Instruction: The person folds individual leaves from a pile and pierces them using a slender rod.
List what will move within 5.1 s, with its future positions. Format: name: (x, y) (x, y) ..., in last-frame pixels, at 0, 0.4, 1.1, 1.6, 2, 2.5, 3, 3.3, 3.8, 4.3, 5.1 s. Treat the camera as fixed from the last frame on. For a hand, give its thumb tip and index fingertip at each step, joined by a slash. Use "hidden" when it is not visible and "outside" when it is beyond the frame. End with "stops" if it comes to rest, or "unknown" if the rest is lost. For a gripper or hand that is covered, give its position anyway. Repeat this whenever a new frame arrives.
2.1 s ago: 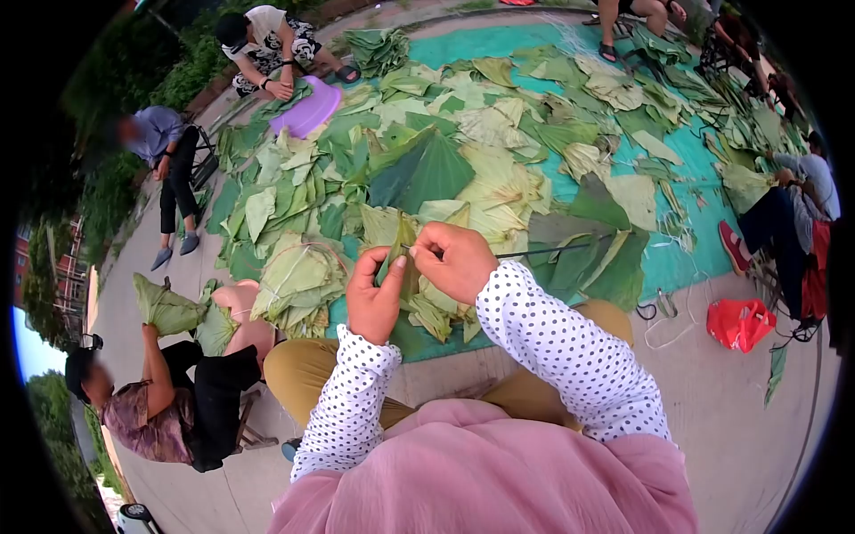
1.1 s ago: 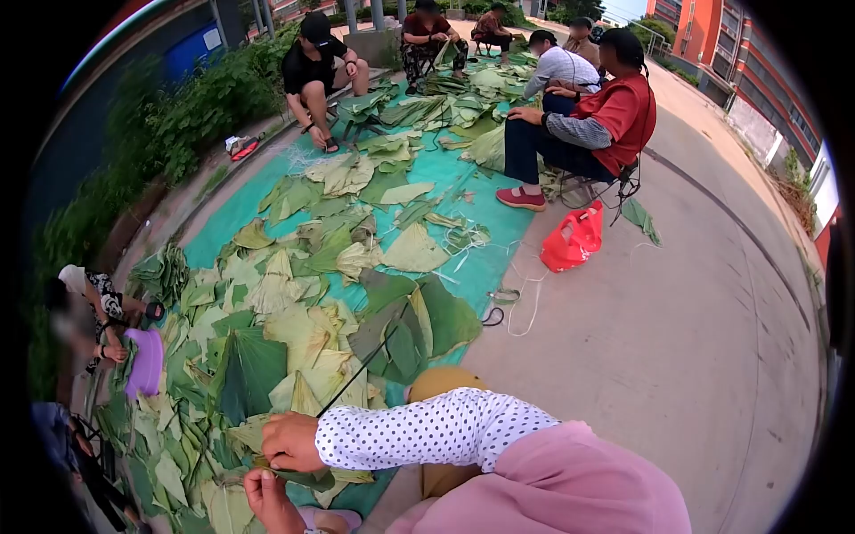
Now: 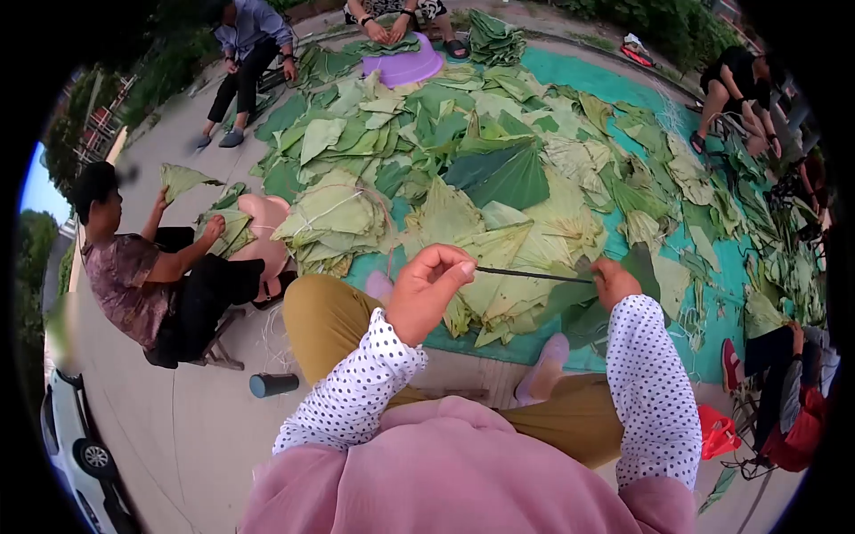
slender black rod: (537, 275) (511, 315) (518, 329) (553, 306) (569, 271) (582, 268) (562, 291) (564, 293) (564, 295) (567, 303) hidden
folded yellow-green lotus leaf: (505, 260) (505, 260) (505, 260) (505, 260) (501, 277) (487, 254) (462, 288) (466, 293) (464, 300) (462, 271) (454, 328)
left hand: (467, 268)/(467, 264) (441, 295)/(440, 294) (445, 325)/(444, 323) (469, 288)/(467, 284) (519, 244)/(517, 220) (487, 229)/(494, 214) (455, 259)/(457, 241) (460, 266)/(461, 246) (467, 269)/(466, 254) (466, 283)/(465, 272) (439, 308)/(437, 310)
right hand: (598, 279)/(595, 269) (632, 304)/(630, 296) (457, 330)/(459, 330) (482, 323)/(484, 317) (501, 282)/(500, 275) (518, 265)/(517, 263) (483, 263)/(487, 264) (483, 264)/(489, 264) (484, 267)/(491, 268) (478, 270)/(482, 273) (449, 309)/(450, 307)

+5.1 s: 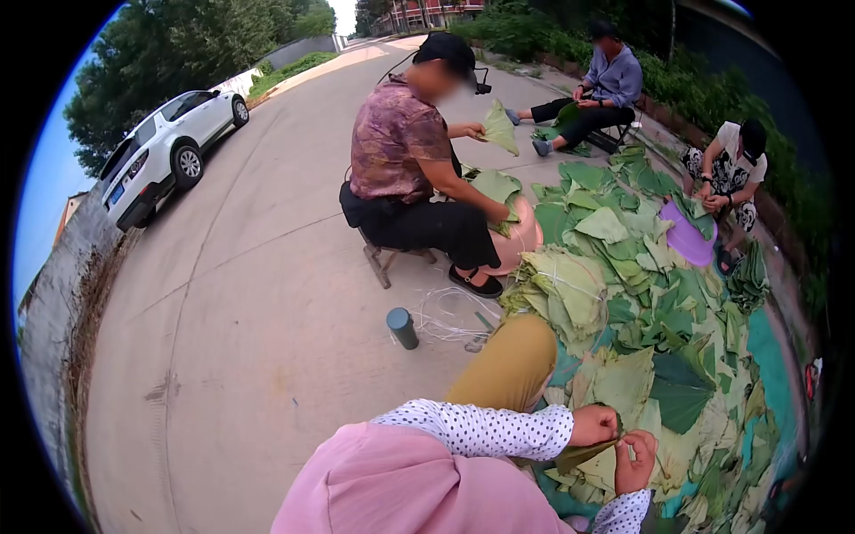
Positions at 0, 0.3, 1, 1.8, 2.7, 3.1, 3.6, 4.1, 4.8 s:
slender black rod: hidden hidden hidden (660, 485) (658, 502) (681, 461) (687, 459) (670, 491) (657, 506)
folded yellow-green lotus leaf: (588, 451) (616, 436) (591, 418) (616, 500) (630, 520) stops
folded speckled lotus leaf: (624, 380) (624, 380) (624, 380) (624, 380) (624, 380) (626, 393) (633, 392) (635, 436) (645, 453)
left hand: (613, 435)/(608, 435) (611, 436)/(610, 431) (624, 446)/(623, 439) (632, 420)/(634, 420) (633, 442)/(635, 443) (637, 356)/(637, 344) (646, 362)/(643, 360) (653, 407)/(657, 412) (660, 430)/(664, 426)
right hand: (623, 443)/(625, 443) (616, 446)/(625, 431) (637, 454)/(636, 450) (658, 533)/outside (638, 463)/(637, 466) (662, 433)/(657, 433) (668, 429)/(667, 426) (659, 435)/(655, 440) (648, 439)/(644, 443)

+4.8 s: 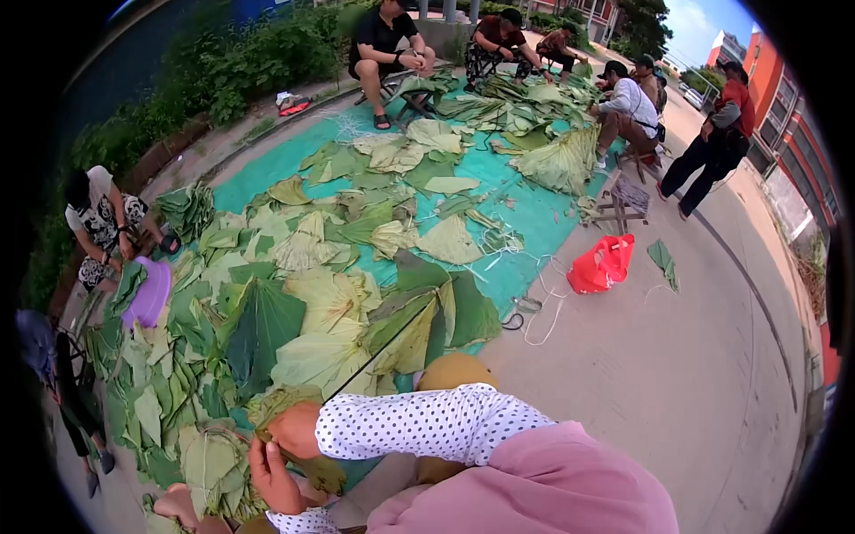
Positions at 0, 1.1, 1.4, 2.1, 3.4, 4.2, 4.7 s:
slender black rod: (347, 382) (351, 387) (325, 403) (327, 407) (313, 362) (310, 371) (322, 363)
folded speckled lotus leaf: (297, 434) (337, 467) (329, 432) (386, 357) (352, 339) stops
folded pale green lotus leaf: (321, 360) (321, 360) (321, 360) (321, 360) (296, 381) (290, 384) (286, 397)
left hand: (259, 460)/(257, 446) (279, 457)/(282, 451) (258, 465)/(257, 458) (248, 489)/(248, 482) (328, 362)/(328, 349) (323, 375)/(326, 360) (328, 372)/(329, 368)
right hand: (278, 453)/(286, 450) (292, 445)/(285, 430) (322, 391)/(318, 382) (410, 308)/(406, 297) (287, 417)/(279, 407) (273, 428)/(269, 420) (283, 417)/(283, 412)

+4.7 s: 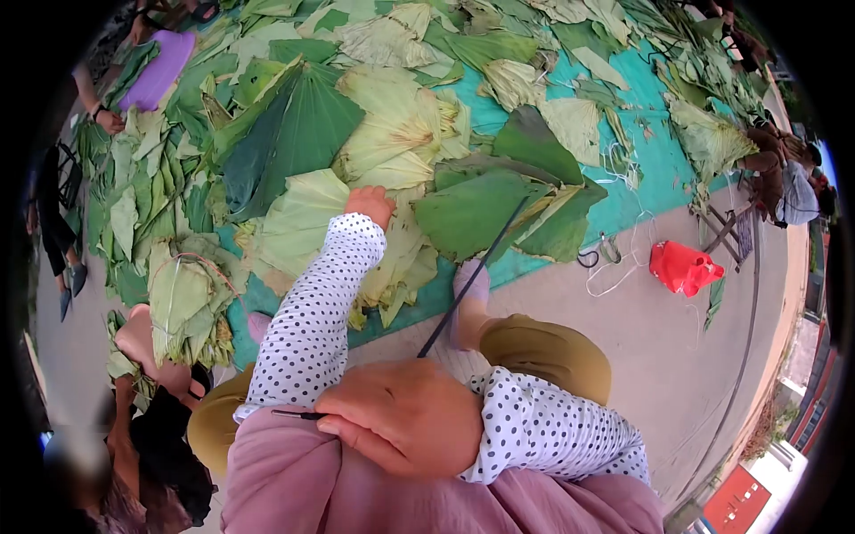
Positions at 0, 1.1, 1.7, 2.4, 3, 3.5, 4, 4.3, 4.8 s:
slender black rod: (445, 322) hidden hidden hidden hidden hidden (397, 380) (427, 373) (389, 418)
folded pale green lotus leaf: (307, 220) (292, 355) (275, 337) (300, 320) (308, 327) (345, 327) (317, 359) (326, 373) (435, 243)
left hand: (382, 211)/(385, 204) (239, 450)/(223, 421) (244, 460)/(234, 438) (263, 453)/(252, 424) (248, 461)/(244, 436) (284, 429)/(286, 421) (271, 434)/(276, 431) (294, 439)/(298, 434) (273, 475)/(278, 470)
right hand: (335, 429)/(332, 409) (265, 428)/(275, 427) (259, 446)/(274, 444) (271, 428)/(287, 428) (274, 428)/(283, 427) (305, 429)/(306, 430) (309, 482)/(273, 464) (342, 462)/(316, 447) (488, 252)/(474, 228)

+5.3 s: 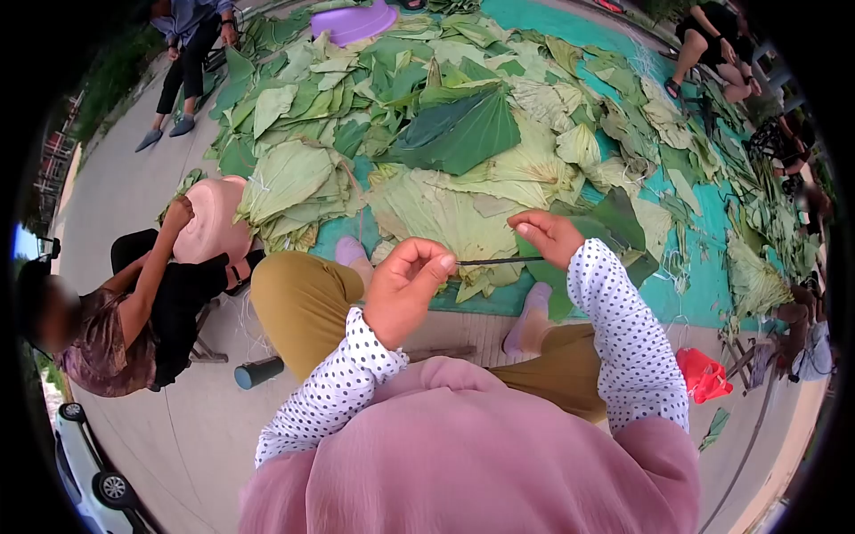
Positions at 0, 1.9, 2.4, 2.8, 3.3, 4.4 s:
slender black rod: (521, 259) (584, 246) (568, 239) (582, 161) (587, 149) (581, 239)
large dark green lotus leaf: (457, 132) (460, 157) (498, 158) (460, 254) (470, 261) (457, 249)
medium green lotus leaf: (454, 93) hidden (464, 82) (436, 147) stops
left hand: (447, 259)/(448, 260) (440, 149)/(434, 131) (456, 123)/(434, 111) (429, 223)/(419, 212) (495, 225)/(494, 206) (447, 205)/(455, 182)
right hand: (520, 231)/(513, 221) (464, 230)/(461, 226) (489, 230)/(491, 230) (579, 167)/(572, 162) (592, 150)/(577, 148) (500, 207)/(500, 212)

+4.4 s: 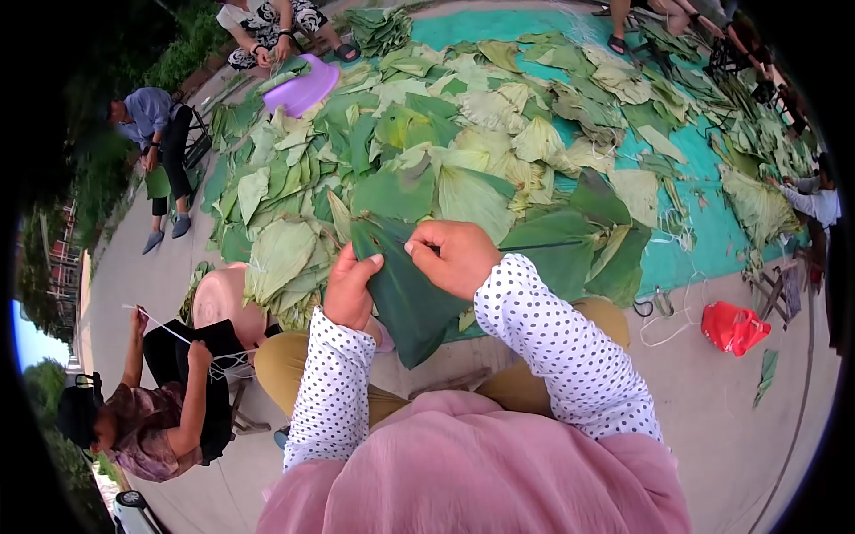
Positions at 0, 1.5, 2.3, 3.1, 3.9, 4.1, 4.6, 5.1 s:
slender black rod: (508, 248) (513, 243) (512, 245) (513, 246) (503, 235) (515, 235) (537, 251) (523, 263)
large dark green lotus leaf: (407, 291) (413, 286) (417, 289) (451, 296) (487, 269) (500, 267) (548, 255) (575, 256)
left hand: (377, 258)/(380, 235) (378, 257)/(382, 235) (386, 263)/(394, 243) (396, 258)/(396, 243) (410, 247)/(414, 244) (405, 252)/(407, 249) (410, 273)/(407, 267) (410, 281)/(410, 275)
right hand: (414, 248)/(420, 250) (420, 243)/(427, 243) (422, 244)/(431, 245) (419, 257)/(425, 254) (496, 241)/(483, 227) (538, 232)/(528, 216) (591, 233)/(587, 214) (447, 285)/(441, 275)

